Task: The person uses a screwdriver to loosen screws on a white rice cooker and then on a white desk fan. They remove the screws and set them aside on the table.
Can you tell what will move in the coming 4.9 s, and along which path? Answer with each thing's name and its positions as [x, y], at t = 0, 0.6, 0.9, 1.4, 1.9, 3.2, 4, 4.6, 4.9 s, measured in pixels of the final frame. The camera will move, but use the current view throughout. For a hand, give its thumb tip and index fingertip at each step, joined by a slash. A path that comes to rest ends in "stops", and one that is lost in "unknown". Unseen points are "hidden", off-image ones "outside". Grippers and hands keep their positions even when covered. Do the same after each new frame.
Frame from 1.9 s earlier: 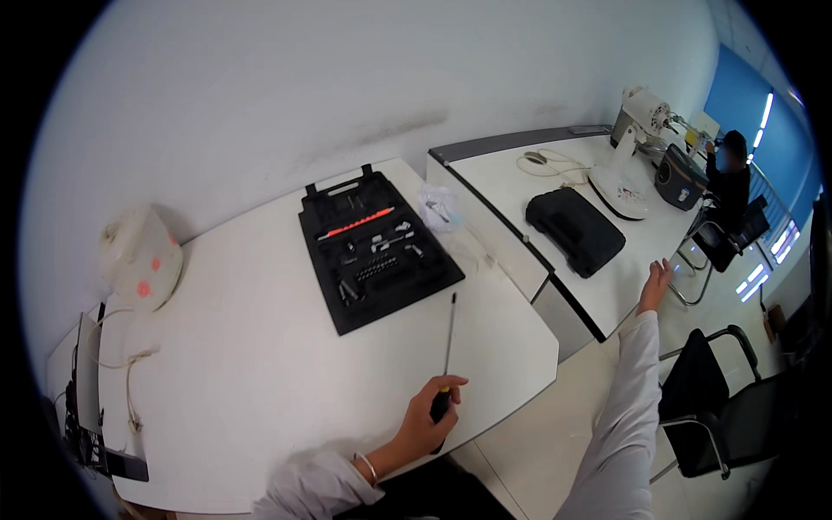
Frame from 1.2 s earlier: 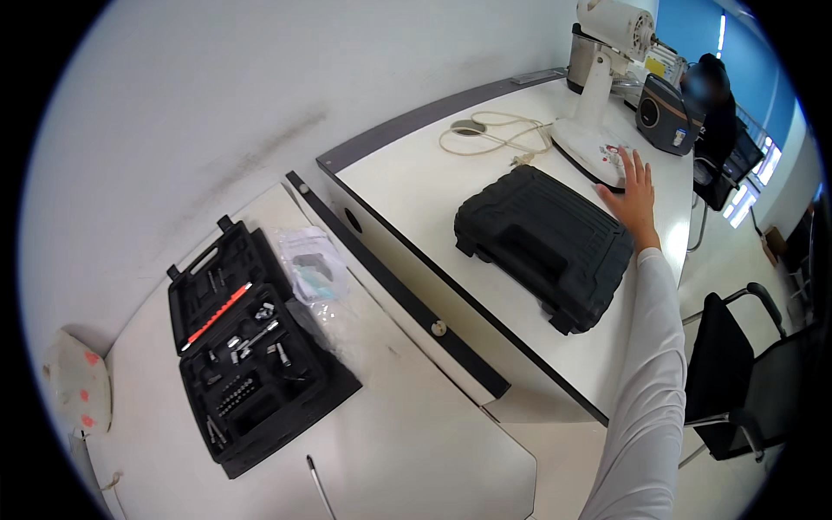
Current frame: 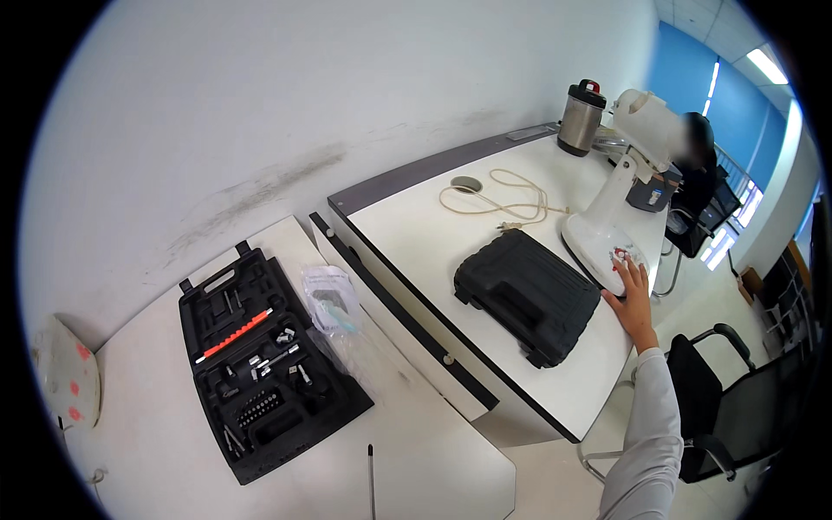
black and yellow screwdriver: [372, 500] [405, 505] [419, 496] [437, 498] [438, 488] outside outside outside hidden
white desk fan without blades: [615, 190] [629, 213] [633, 202] [651, 216] [697, 253] hidden hidden hidden hidden
cream fan power cord: [507, 199] [507, 199] [507, 199] [507, 199] [507, 199] [507, 199] [542, 424] [353, 504] outside
left hand: outside outside/[426, 519] outside/[438, 518] outside/[450, 513] outside/[452, 506] outside outside outside unknown
right hand: [607, 294]/[618, 263] [634, 267]/[652, 238] [611, 200]/[643, 200] [633, 218]/[653, 211] [681, 247]/[702, 243] unknown

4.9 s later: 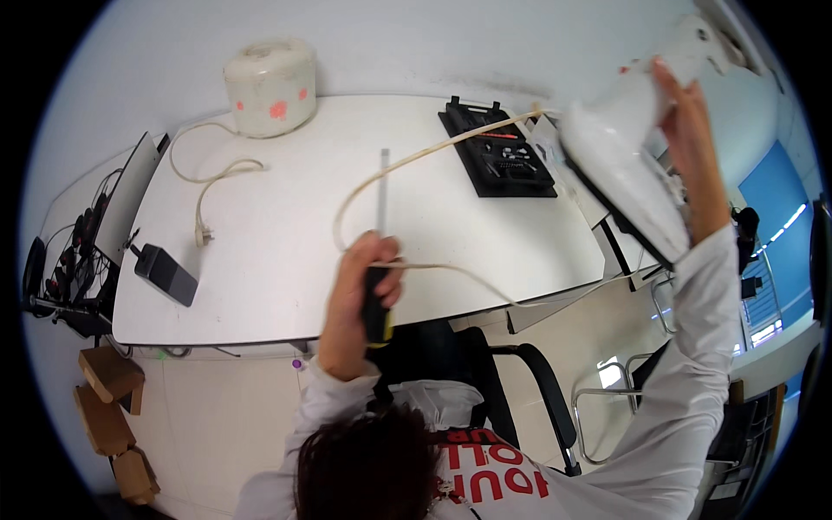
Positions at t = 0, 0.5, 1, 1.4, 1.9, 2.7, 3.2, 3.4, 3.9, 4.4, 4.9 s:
black and yellow screwdriver: [380, 240] [219, 221] [227, 204] [251, 183] [278, 194] [324, 199] [316, 197] [317, 196] [317, 198] [317, 205] [326, 234]
white desk fan without blades: [643, 101] [445, 88] [420, 122] [416, 118] [400, 97] [409, 83] [395, 82] stops
cream fan power cord: [351, 256] [225, 233] [259, 221] [278, 208] [300, 223] [349, 229] [335, 253] [326, 253] [324, 253] [328, 256] [314, 350]
left hand: [369, 240]/[378, 260] [203, 216]/[215, 212] [235, 191]/[246, 195] [269, 179]/[275, 189] [297, 204]/[293, 211] [332, 220]/[323, 213] [320, 221]/[316, 211] [321, 217]/[317, 211] [321, 223]/[317, 216] [322, 223]/[316, 216] [346, 266]/[349, 248]
right hand: [657, 64]/[653, 63] [420, 94]/[457, 71] [398, 129]/[425, 112] [395, 128]/[429, 107] [383, 99]/[418, 90] [393, 95]/[420, 90] [519, 277]/[502, 290] [534, 325]/[525, 327] [450, 315]/[451, 301] [492, 308]/[488, 304] [508, 326]/[502, 323]

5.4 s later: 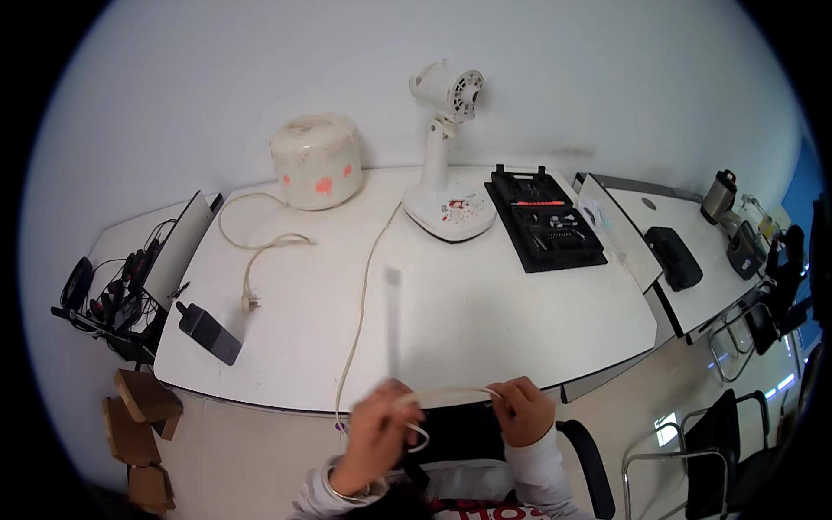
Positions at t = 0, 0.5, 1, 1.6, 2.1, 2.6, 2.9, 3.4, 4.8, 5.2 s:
black and yellow screwdriver: [393, 373] [211, 315] [260, 260] [325, 243] [316, 257] [315, 243] [317, 241] [316, 240] [449, 314] [426, 331]
white desk fan without blades: [437, 153] [437, 153] [437, 153] [437, 153] [437, 153] [434, 152] [435, 155] [433, 168] [440, 224] [439, 221]
cream fan power cord: [416, 403] [286, 359] [315, 304] [339, 251] [332, 246] [333, 230] [333, 230] [332, 225] [305, 261] [305, 261]
left hand: [409, 402]/[417, 415] [193, 320]/[231, 330] [277, 253]/[275, 263] [341, 257]/[327, 255] [318, 268]/[316, 264] [319, 253]/[319, 249] [320, 251]/[319, 247] [320, 249]/[318, 245] [441, 326]/[454, 322] [436, 355]/[443, 345]
right hand: [498, 397]/[496, 389] [485, 440]/[492, 435] [406, 310]/[410, 315] [325, 318]/[328, 312] [384, 299]/[373, 294] [485, 213]/[496, 201] [483, 204]/[486, 195] [461, 246]/[465, 228] [469, 340]/[470, 307] [478, 383]/[481, 353]

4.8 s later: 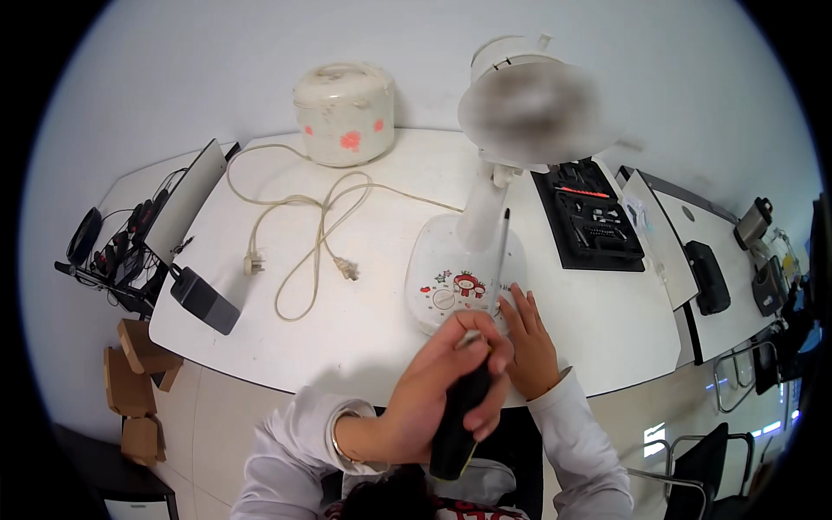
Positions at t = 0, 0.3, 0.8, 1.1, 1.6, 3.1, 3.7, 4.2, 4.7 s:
black and yellow screwdriver: [490, 325] [455, 333] [532, 353] [522, 328] [517, 330] [612, 307] [624, 258] stops
white desk fan without blades: [486, 201] [485, 198] [485, 198] [485, 198] [485, 198] [485, 198] [485, 198] [502, 179] [503, 180]
left hand: [479, 339]/[495, 335] [464, 365]/[473, 354] [515, 376]/[514, 321] [512, 350]/[533, 321] [507, 346]/[538, 324] [559, 353]/[588, 297] [516, 216]/[550, 165] [534, 230]/[565, 162] [530, 228]/[564, 163]
right hand: [495, 336]/[502, 299] [500, 391]/[508, 356] [464, 440]/[501, 397] [477, 418]/[517, 379] [483, 415]/[519, 375] [613, 427]/[647, 384] [629, 392]/[670, 356] [612, 392]/[665, 360] [611, 390]/[660, 360]

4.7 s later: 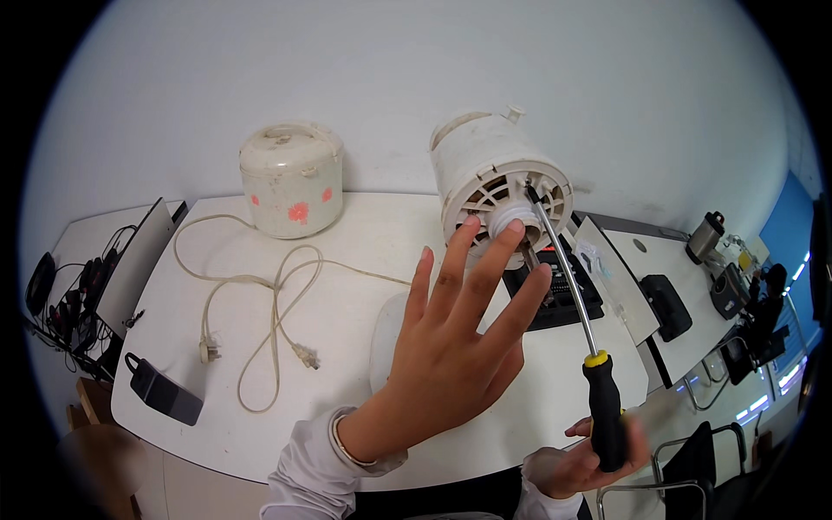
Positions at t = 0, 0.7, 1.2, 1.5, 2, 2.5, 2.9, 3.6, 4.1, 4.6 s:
black and yellow screwdriver: [589, 338] [588, 338] [586, 339] [579, 341] [581, 343] [596, 347] [588, 349] [601, 326] [600, 335] [587, 332]
right hand: [592, 460]/[635, 422] [583, 457]/[633, 421] [580, 452]/[628, 422] [574, 443]/[617, 432] [563, 458]/[615, 438] [586, 488]/[639, 435] [554, 490]/[634, 454] [594, 458]/[647, 409] [576, 488]/[636, 445] [564, 470]/[618, 433]

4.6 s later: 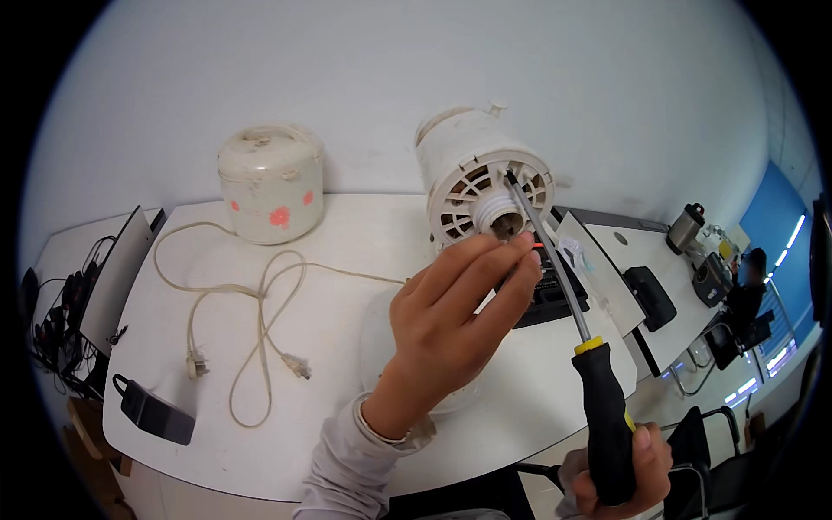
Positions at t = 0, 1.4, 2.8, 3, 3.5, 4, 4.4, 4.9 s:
black and yellow screwdriver: [584, 333] [566, 324] [589, 326] [570, 326] [590, 323] [599, 324] [582, 326] [587, 325]
left hand: [514, 273]/[521, 257] [613, 459]/[644, 408] [597, 416]/[627, 407] [586, 410]/[611, 404] [603, 396]/[639, 381] [607, 404]/[644, 376] [604, 404]/[638, 375] [603, 390]/[645, 373]
right hand: [571, 465]/[622, 427] [564, 456]/[648, 460] [572, 495]/[626, 515] [574, 491]/[649, 478] [596, 486]/[653, 490] [598, 477]/[659, 509] [602, 494]/[653, 511] [599, 499]/[623, 506]

